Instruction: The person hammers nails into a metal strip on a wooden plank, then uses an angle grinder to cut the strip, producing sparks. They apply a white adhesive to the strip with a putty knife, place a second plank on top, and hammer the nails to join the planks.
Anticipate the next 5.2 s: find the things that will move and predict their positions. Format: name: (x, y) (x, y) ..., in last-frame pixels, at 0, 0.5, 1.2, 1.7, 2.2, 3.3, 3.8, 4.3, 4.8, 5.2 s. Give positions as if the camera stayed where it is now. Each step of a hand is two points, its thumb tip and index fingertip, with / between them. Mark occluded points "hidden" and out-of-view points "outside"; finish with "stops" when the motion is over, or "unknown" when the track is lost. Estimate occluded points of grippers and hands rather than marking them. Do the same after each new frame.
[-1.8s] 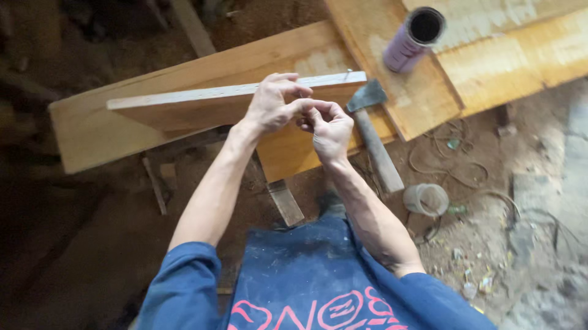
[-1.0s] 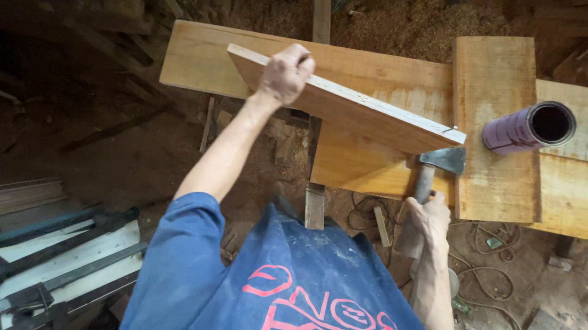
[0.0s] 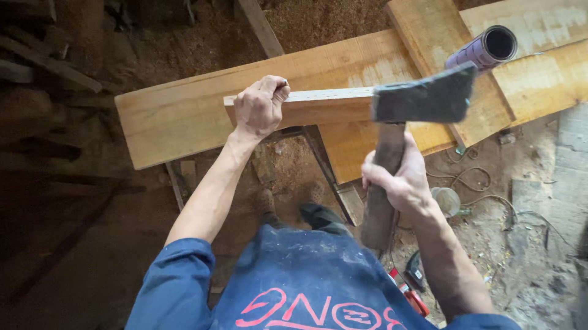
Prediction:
short wooden plank with pale edge: (326, 105) (316, 104) (361, 95) (362, 97) (356, 96) (324, 104) (317, 101) (324, 97) (307, 102) (320, 101)
hatchet with wooden handle: (393, 142) (337, 91) (321, 101) (323, 100) (314, 104) (362, 37) (325, 133) (328, 89) (313, 101) (325, 136)
left hand: (287, 85)/(282, 83) (283, 88)/(280, 87) (286, 90)/(281, 90) (287, 92)/(281, 92) (287, 92)/(282, 94) (257, 105)/(259, 101) (257, 102)/(259, 97) (288, 108)/(261, 99) (256, 98)/(260, 93) (258, 98)/(258, 96)
right hand: (366, 167)/(381, 141) (327, 120)/(343, 84) (318, 122)/(325, 86) (314, 113)/(323, 84) (309, 117)/(314, 90) (339, 53)/(361, 33) (318, 112)/(321, 113) (317, 94)/(324, 88) (302, 111)/(315, 81) (315, 118)/(320, 117)

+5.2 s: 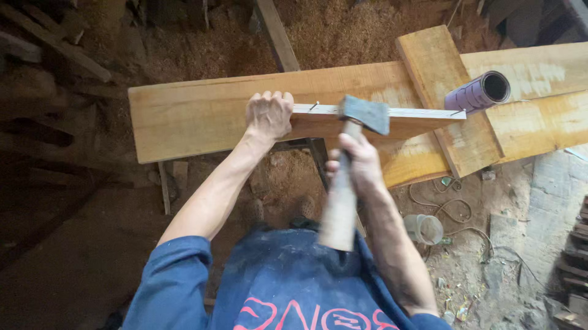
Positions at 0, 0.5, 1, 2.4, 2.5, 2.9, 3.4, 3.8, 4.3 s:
short wooden plank with pale edge: (335, 122) (326, 123) (368, 131) (328, 119) (331, 121) (325, 121) (357, 124) (380, 121) (318, 121)
hatchet with wooden handle: (349, 154) (351, 139) (331, 139) (351, 146) (341, 152) (334, 146) (330, 133) (337, 133) (343, 124)
right hand: (340, 137)/(342, 136) (324, 138)/(348, 121) (315, 140)/(335, 127) (337, 143)/(348, 131) (323, 141)/(329, 136) (318, 135)/(334, 129) (327, 134)/(337, 121) (326, 140)/(343, 129) (331, 132)/(345, 123)

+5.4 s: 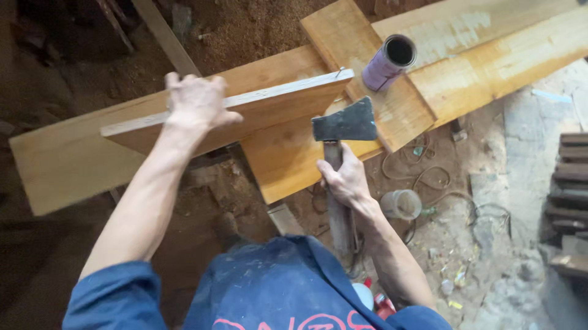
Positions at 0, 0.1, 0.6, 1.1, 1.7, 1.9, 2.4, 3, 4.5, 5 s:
short wooden plank with pale edge: (243, 108) (201, 118) (214, 121) (205, 132) (224, 141) (227, 149) (330, 165) stops
hatchet with wooden handle: (336, 158) (353, 147) (418, 50) (343, 165) (335, 155) (339, 177) (421, 188) stops
teal angle grinder: hidden hidden hidden hidden hidden hidden (328, 151) (328, 151) (328, 151) (328, 167)
left hand: (241, 125)/(219, 94) (271, 117)/(247, 94) (277, 99)/(280, 93) (278, 110)/(268, 95) (264, 106)/(229, 115) (245, 115)/(218, 114) (264, 191)/(256, 188) (408, 292)/(395, 287) (333, 173)/(331, 167) (338, 177)/(330, 167)
right hand: (323, 161)/(331, 148) (338, 148)/(352, 129) (420, 50)/(438, 35) (343, 153)/(345, 150) (346, 177)/(355, 169) (359, 223)/(362, 219) (347, 291)/(347, 286) (394, 319)/(393, 318) (358, 196)/(355, 196) (354, 202)/(351, 202)

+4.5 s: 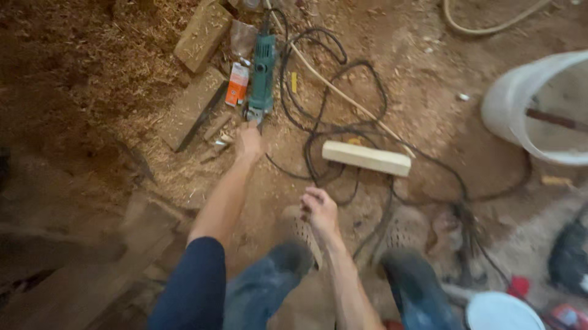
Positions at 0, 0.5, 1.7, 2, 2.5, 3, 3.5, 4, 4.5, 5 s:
teal angle grinder: (262, 78) (274, 103) outside outside outside outside outside outside outside outside
left hand: (263, 137)/(255, 124) (287, 129)/(261, 117) outside unknown
right hand: (305, 196)/(305, 190) (305, 208)/(305, 204) outside unknown

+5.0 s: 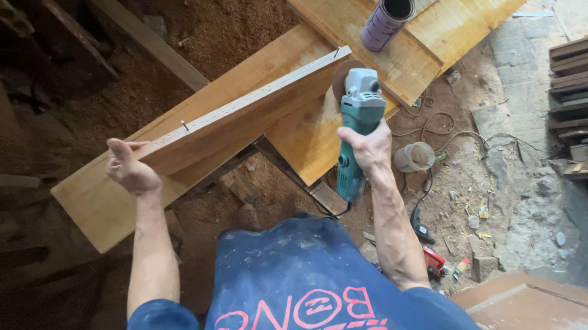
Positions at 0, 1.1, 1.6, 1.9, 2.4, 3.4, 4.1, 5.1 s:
short wooden plank with pale edge: (246, 115) (243, 116) (245, 116) (246, 118) (245, 118) (251, 100) (254, 107) (260, 106)
teal angle grinder: (356, 128) (344, 118) (342, 117) (342, 115) (345, 110) (349, 133) (347, 118) (346, 114)
left hand: (118, 143)/(140, 148) (100, 146)/(141, 151) (104, 146)/(146, 152) (107, 146)/(146, 153) (113, 143)/(150, 148) (257, 100)/(230, 66) (239, 102)/(242, 98) (254, 109)/(248, 97)
right hand: (341, 130)/(358, 114) (328, 121)/(344, 105) (326, 119)/(340, 102) (325, 118)/(338, 101) (329, 114)/(337, 101) (334, 135)/(347, 120) (330, 121)/(344, 105) (329, 117)/(342, 101)

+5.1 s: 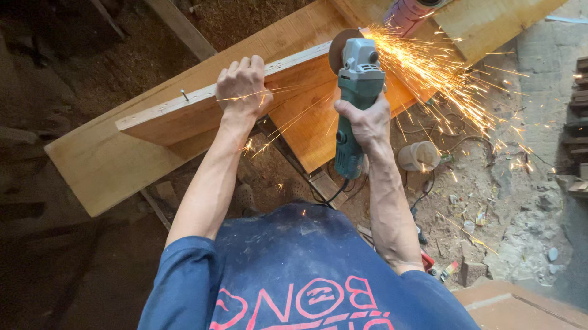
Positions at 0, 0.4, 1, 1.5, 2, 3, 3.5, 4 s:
teal angle grinder: (356, 101) (364, 100) (368, 94) (363, 91) (365, 91) (378, 94) (378, 82) (370, 113)
left hand: (259, 86)/(254, 73) (251, 83)/(251, 74) (253, 80)/(253, 74) (265, 85)/(255, 76) (272, 83)/(257, 72) (254, 77)/(256, 72) (255, 79)/(254, 70) (246, 80)/(216, 61)
right hand: (338, 103)/(354, 87) (348, 100)/(363, 88) (348, 96)/(368, 82) (345, 93)/(365, 78) (346, 94)/(366, 82) (358, 94)/(379, 79) (360, 85)/(387, 71) (349, 117)/(366, 101)

